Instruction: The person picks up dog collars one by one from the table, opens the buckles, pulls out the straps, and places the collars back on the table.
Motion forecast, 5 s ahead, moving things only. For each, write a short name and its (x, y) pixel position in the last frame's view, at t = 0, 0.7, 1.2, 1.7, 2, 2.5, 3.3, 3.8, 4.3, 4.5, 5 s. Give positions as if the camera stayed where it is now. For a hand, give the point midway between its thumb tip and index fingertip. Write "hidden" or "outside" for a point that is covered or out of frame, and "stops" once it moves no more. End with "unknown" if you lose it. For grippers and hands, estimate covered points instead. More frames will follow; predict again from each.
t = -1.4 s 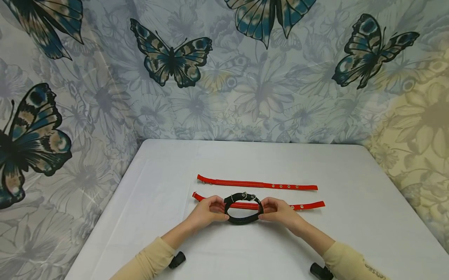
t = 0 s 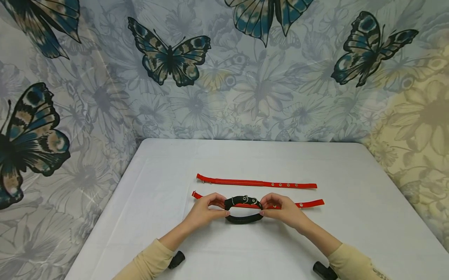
left hand: (235, 209) (235, 210) (241, 209) (242, 210) (243, 211) (247, 208) stops
right hand: (267, 210) (263, 207) (264, 207) (260, 206) (259, 207) (260, 208) (252, 209) (255, 207) (253, 206) (252, 209) (254, 204)

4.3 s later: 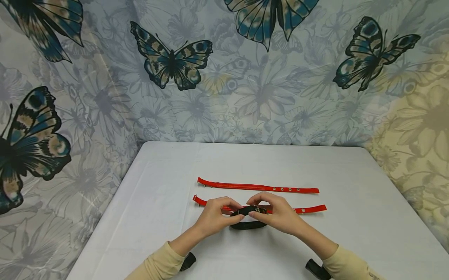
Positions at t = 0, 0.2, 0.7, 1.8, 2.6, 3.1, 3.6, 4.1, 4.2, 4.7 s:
black dog collar: (248, 226) (248, 226) (249, 225) (248, 226) (246, 232) stops
left hand: (249, 214) (250, 215) (248, 213) (250, 206) (257, 201) (259, 203) (259, 204) (259, 204) (259, 204) (254, 201)
right hand: (255, 211) (254, 214) (256, 209) (261, 192) (262, 191) (260, 193) (260, 192) (261, 187) (261, 188) (260, 201)

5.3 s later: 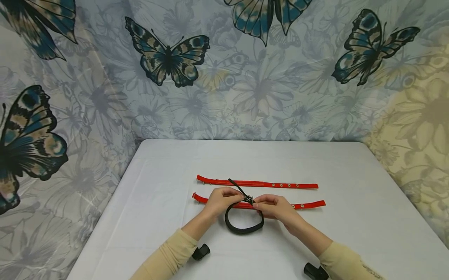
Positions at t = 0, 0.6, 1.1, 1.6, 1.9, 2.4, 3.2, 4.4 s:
black dog collar: (243, 231) (245, 234) (246, 234) (246, 236) (248, 236) (249, 237) (250, 236) (255, 223)
left hand: (249, 198) (242, 197) (245, 199) (244, 202) (242, 201) (246, 201) (238, 200) (216, 210)
right hand: (260, 204) (263, 204) (257, 203) (257, 203) (260, 202) (256, 201) (263, 199) (310, 209)

